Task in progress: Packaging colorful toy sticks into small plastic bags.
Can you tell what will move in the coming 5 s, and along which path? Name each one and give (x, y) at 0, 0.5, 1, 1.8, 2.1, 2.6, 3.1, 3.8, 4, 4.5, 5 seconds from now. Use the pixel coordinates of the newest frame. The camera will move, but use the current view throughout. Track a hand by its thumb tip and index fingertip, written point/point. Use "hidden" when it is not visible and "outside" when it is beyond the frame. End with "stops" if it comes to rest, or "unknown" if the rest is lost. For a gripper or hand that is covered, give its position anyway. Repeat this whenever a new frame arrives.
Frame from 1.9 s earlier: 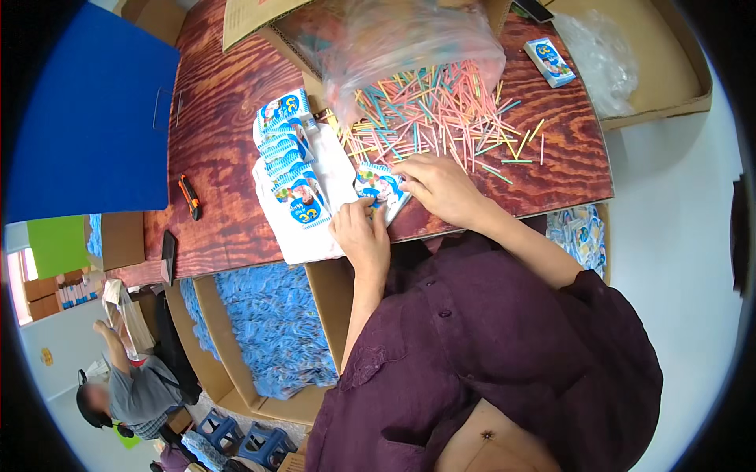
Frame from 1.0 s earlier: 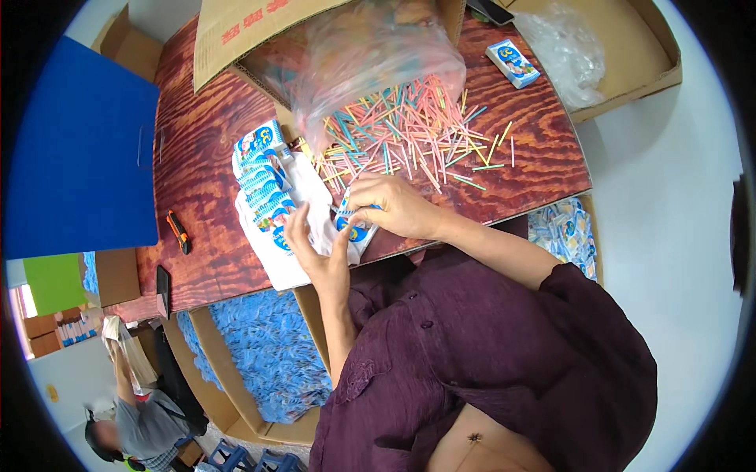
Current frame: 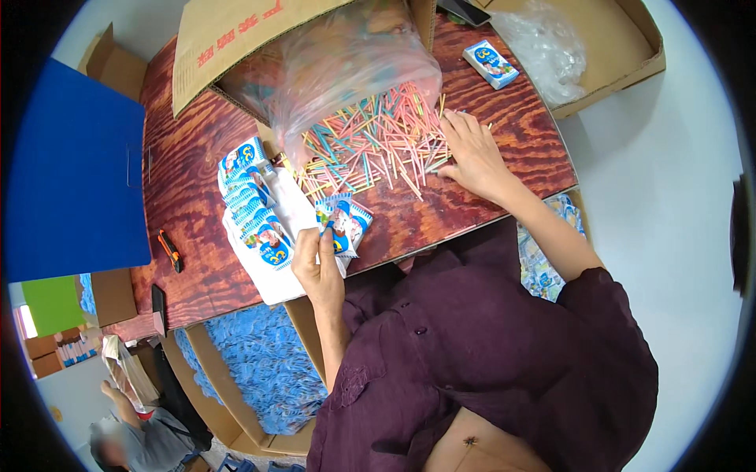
blue and white printed pouch: (335, 224) (334, 233) (335, 232) (328, 237) (327, 239) (345, 206) (339, 182) (325, 216) (332, 224) stops
bunch of colorful toy sticks: hidden hidden hidden (400, 118) (409, 115) (388, 178) (378, 186) (385, 185) (386, 195) (402, 199) (398, 207)
left hand: (328, 233)/(328, 235) (327, 242)/(327, 246) (326, 239)/(329, 241) (321, 245)/(322, 246) (320, 247)/(321, 248) (338, 208)/(345, 202) (336, 190)/(345, 187) (320, 223)/(329, 219) (325, 232)/(335, 226) (322, 234)/(332, 233) (325, 236)/(334, 233)
right hand: (445, 170)/(443, 117) (448, 141)/(421, 121) (432, 133)/(424, 125) (399, 131)/(395, 135) (405, 120)/(395, 127) (383, 186)/(384, 194) (365, 205)/(368, 202) (362, 192)/(366, 182) (366, 204)/(367, 191) (376, 211)/(376, 203) (381, 217)/(374, 201)

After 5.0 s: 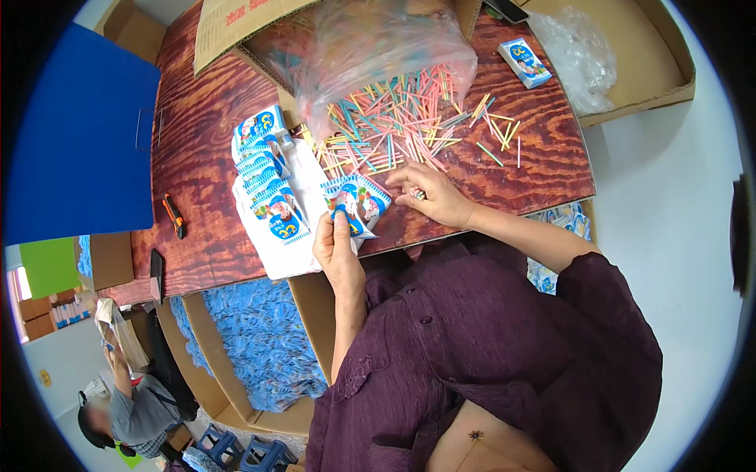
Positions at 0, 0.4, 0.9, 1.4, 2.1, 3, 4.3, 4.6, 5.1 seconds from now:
blue and white printed pouch: (344, 206) (371, 214) (387, 218) (400, 244) (372, 224) (380, 215) (287, 219) stops
bunch of colorful toy sticks: (417, 192) (427, 180) (396, 180) (390, 216) hidden hidden hidden hidden hidden
left hand: (339, 214)/(349, 212) (367, 224)/(373, 221) (381, 224)/(391, 220) (397, 231)/(395, 212) (376, 222)/(368, 207) (379, 218)/(374, 206) (273, 213)/(259, 209) (302, 226)/(250, 218) (362, 209)/(349, 203)
right hand: (398, 200)/(393, 184) (410, 142)/(396, 155) (378, 134)/(360, 161) (365, 228)/(343, 228) (385, 217)/(379, 207) (394, 205)/(392, 198) (383, 208)/(378, 203) (391, 202)/(387, 197) (398, 203)/(396, 199)

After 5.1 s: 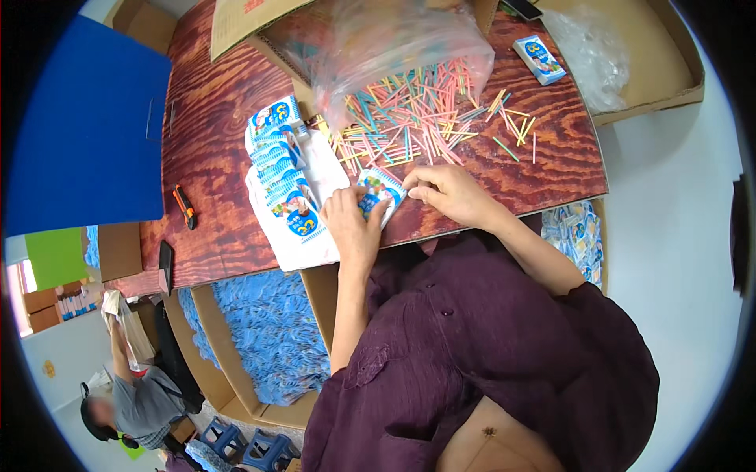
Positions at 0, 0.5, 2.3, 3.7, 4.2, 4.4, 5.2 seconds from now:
blue and white printed pouch: (380, 195) (387, 186) (372, 203) (369, 209) (369, 215) (350, 219) (382, 199)
bunch of colorful toy sticks: hidden hidden hidden (459, 124) (420, 119) (433, 106) (439, 163)
left hand: (377, 201)/(364, 194) (372, 199)/(369, 200) (353, 205)/(352, 207) (353, 210)/(352, 210) (351, 212)/(351, 214) (341, 217)/(342, 215) (357, 203)/(359, 202)
right hand: (414, 195)/(412, 191) (385, 190)/(386, 179) (456, 135)/(452, 124) (441, 126)/(445, 122) (412, 127)/(429, 124) (419, 117)/(434, 122) (416, 135)/(412, 145)

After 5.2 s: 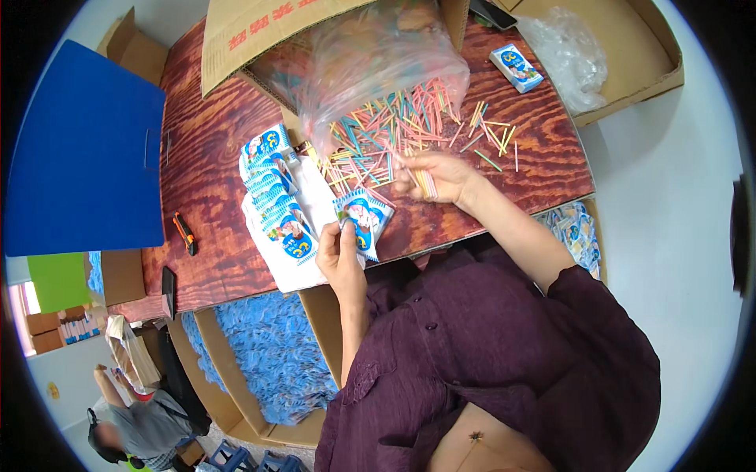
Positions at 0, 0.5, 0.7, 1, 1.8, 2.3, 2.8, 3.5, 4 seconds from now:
blue and white printed pouch: (358, 222) (380, 197) (342, 203) (340, 218) (387, 237) (390, 239) (393, 245) (377, 251) (366, 246)
bunch of colorful toy sticks: (423, 182) (412, 182) (408, 182) (413, 200) (416, 180) (394, 201) (379, 218) hidden hidden
left hand: (347, 225)/(349, 224) (371, 196)/(378, 195) (342, 206)/(348, 201) (339, 222)/(343, 209) (372, 239)/(374, 235) (375, 233)/(381, 229) (376, 235)/(380, 229) (384, 250)/(377, 229) (360, 248)/(362, 241)
right hand: (399, 157)/(396, 166) (389, 193)/(394, 201) (384, 193)/(388, 195) (393, 207)/(393, 198) (410, 136)/(383, 160) (379, 158)/(352, 191) (362, 209)/(339, 208) (405, 242)/(359, 216) (398, 246)/(366, 212)

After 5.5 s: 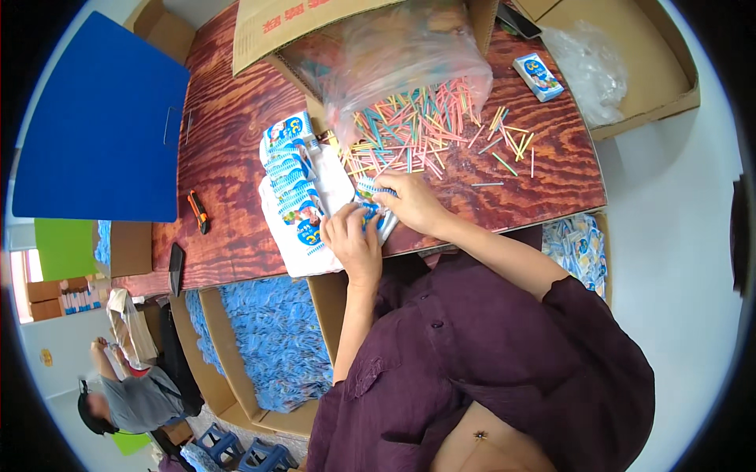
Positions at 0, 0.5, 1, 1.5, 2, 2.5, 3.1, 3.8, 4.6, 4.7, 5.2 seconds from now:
blue and white printed pouch: (374, 203) (390, 218) (379, 208) (386, 212) (378, 214) (380, 204) (383, 192) (373, 199) (412, 222) (413, 222) (399, 231)
bunch of colorful toy sticks: hidden hidden hidden hidden hidden (444, 85) (424, 159) (444, 195) (445, 175) (438, 175) (417, 205)
left hand: (374, 220)/(364, 210) (376, 218)/(369, 215) (367, 219)/(368, 223) (372, 219)/(372, 222) (365, 222)/(367, 226) unknown
right hand: (375, 197)/(380, 192) (400, 197)/(405, 199) (411, 133)/(416, 132) (408, 66)/(414, 59) (424, 82)/(421, 83) (430, 89)/(429, 89) (416, 170)/(413, 174) (421, 202)/(426, 197) (447, 126)/(418, 146) (439, 122)/(409, 145) (410, 153)/(383, 182)

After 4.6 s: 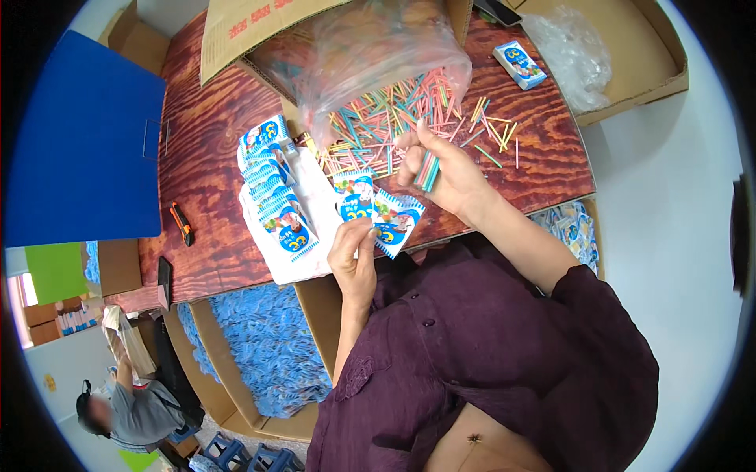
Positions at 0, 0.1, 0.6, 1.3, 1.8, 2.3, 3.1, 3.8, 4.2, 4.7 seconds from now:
blue and white printed pouch: (396, 222) (397, 222) (383, 232) (390, 232) (391, 233) (387, 227) (336, 243) (290, 241) stops
bunch of colorful toy sticks: (428, 172) (420, 172) (399, 206) (395, 193) (377, 214) hidden hidden hidden hidden hidden
left hand: (372, 232)/(371, 226) (371, 231)/(371, 226) (376, 230)/(378, 228) (376, 234)/(375, 224) (374, 233)/(378, 225) (369, 233)/(363, 224) (329, 243)/(327, 237) (359, 213)/(353, 210) (357, 216)/(353, 217) (345, 213)/(328, 209)
right hand: (427, 121)/(398, 144) (419, 118)/(388, 143) (389, 151)/(363, 183) (390, 134)/(357, 171) (368, 191)/(347, 205) (392, 238)/(359, 183) (361, 248)/(328, 219) (388, 236)/(373, 219) (362, 188)/(371, 182) (366, 189)/(371, 186)

